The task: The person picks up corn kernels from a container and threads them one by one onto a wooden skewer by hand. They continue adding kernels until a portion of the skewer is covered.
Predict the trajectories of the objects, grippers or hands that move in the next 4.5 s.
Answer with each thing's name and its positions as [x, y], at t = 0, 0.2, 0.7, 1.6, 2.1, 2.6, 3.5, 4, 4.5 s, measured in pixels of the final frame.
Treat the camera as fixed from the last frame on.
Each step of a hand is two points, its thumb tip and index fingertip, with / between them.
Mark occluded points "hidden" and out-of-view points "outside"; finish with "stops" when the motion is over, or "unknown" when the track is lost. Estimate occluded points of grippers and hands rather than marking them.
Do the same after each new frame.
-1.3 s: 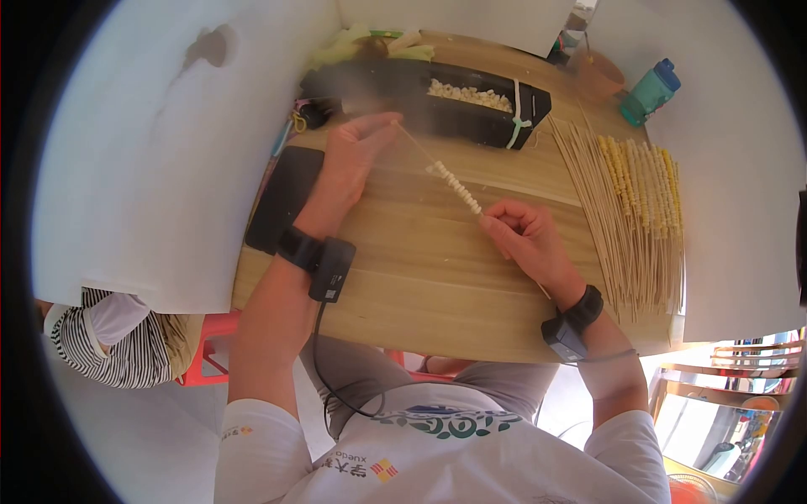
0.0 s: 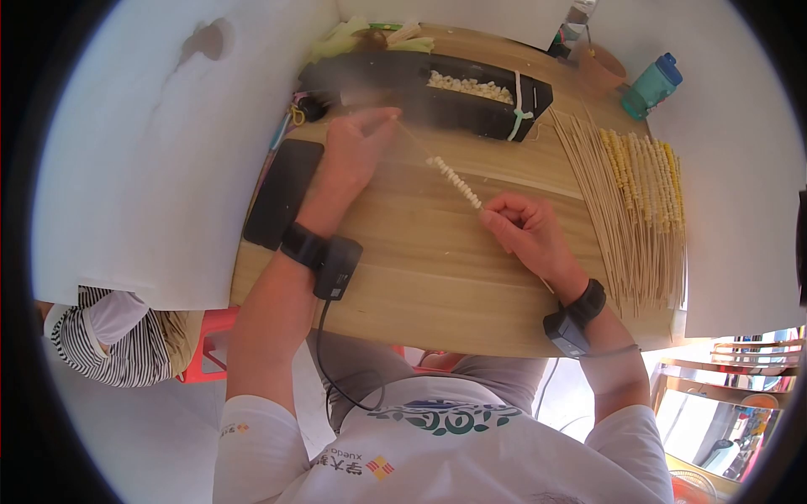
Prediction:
wooden skewer with corn kernels: [473, 199] [473, 200] [474, 196] [476, 195] [477, 194] [480, 191] [486, 187] [481, 190] [475, 198]
corn kernel: [397, 117] [396, 118] [395, 114] [400, 121] [416, 121] [439, 138] hidden hidden hidden
left hand: [392, 124]/[394, 113] [392, 124]/[395, 113] [383, 110]/[390, 108] [383, 111]/[393, 112] [403, 120]/[414, 122] [425, 138]/[436, 137] [423, 163]/[425, 154] [393, 122]/[394, 117] [388, 117]/[390, 108]

